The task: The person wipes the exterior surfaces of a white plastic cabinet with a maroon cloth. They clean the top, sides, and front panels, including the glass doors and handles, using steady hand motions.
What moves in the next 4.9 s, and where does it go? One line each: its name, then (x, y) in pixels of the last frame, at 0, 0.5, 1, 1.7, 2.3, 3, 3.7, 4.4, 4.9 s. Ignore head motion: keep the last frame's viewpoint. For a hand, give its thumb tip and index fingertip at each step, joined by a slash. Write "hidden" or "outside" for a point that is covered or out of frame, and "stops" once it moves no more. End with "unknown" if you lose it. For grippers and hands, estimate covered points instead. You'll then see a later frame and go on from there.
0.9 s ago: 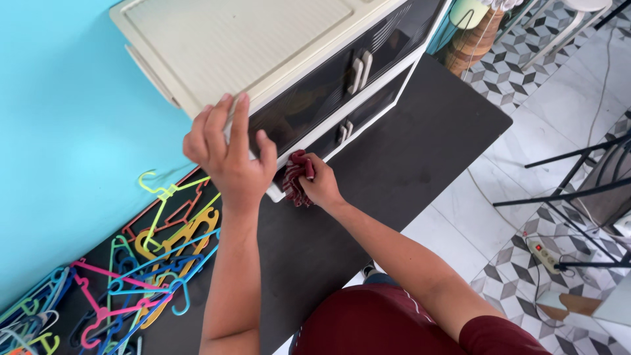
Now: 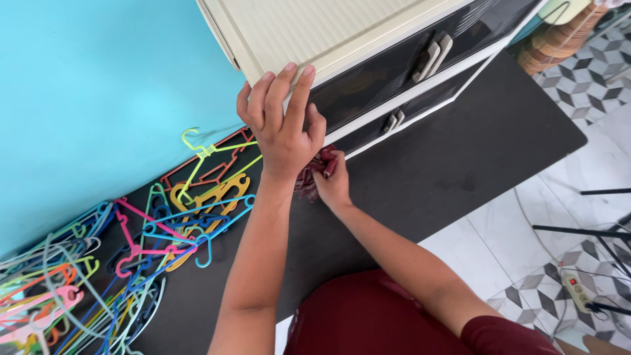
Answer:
maroon striped cloth: (315, 173) (368, 143) (325, 170) (383, 143) (326, 178) (368, 152) (375, 150) (365, 168) (336, 181)
left hand: (309, 104)/(311, 72) (313, 95)/(312, 65) (307, 93)/(307, 61) (304, 95)/(305, 62) (305, 93)/(304, 63) (300, 96)/(300, 64) (302, 95)/(301, 64) (300, 99)/(299, 67) (330, 145)/(311, 110)
right hand: (317, 170)/(329, 155) (371, 137)/(380, 124) (325, 166)/(328, 154) (387, 141)/(393, 128) (335, 172)/(325, 162) (379, 147)/(380, 134) (384, 141)/(384, 130) (375, 162)/(366, 146) (341, 177)/(325, 157)

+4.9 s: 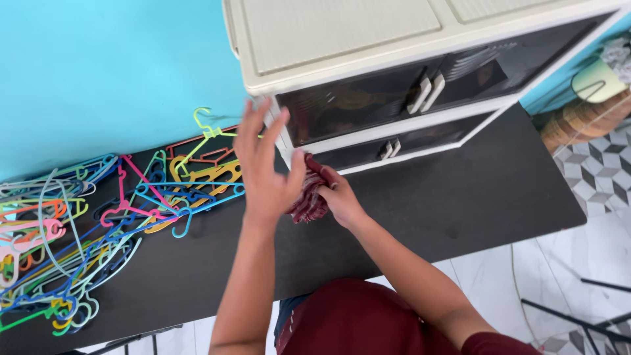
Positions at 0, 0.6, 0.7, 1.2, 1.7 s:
maroon striped cloth: (312, 191) (303, 170) (294, 174) (270, 176) (263, 117)
left hand: (297, 151)/(283, 114) (320, 211)/(286, 163) (312, 206)/(277, 159) (259, 178)/(259, 165) (251, 104)/(230, 83)
right hand: (317, 189)/(309, 166) (299, 204)/(303, 156) (294, 215)/(293, 157) (283, 157)/(271, 148) (280, 42)/(286, 14)

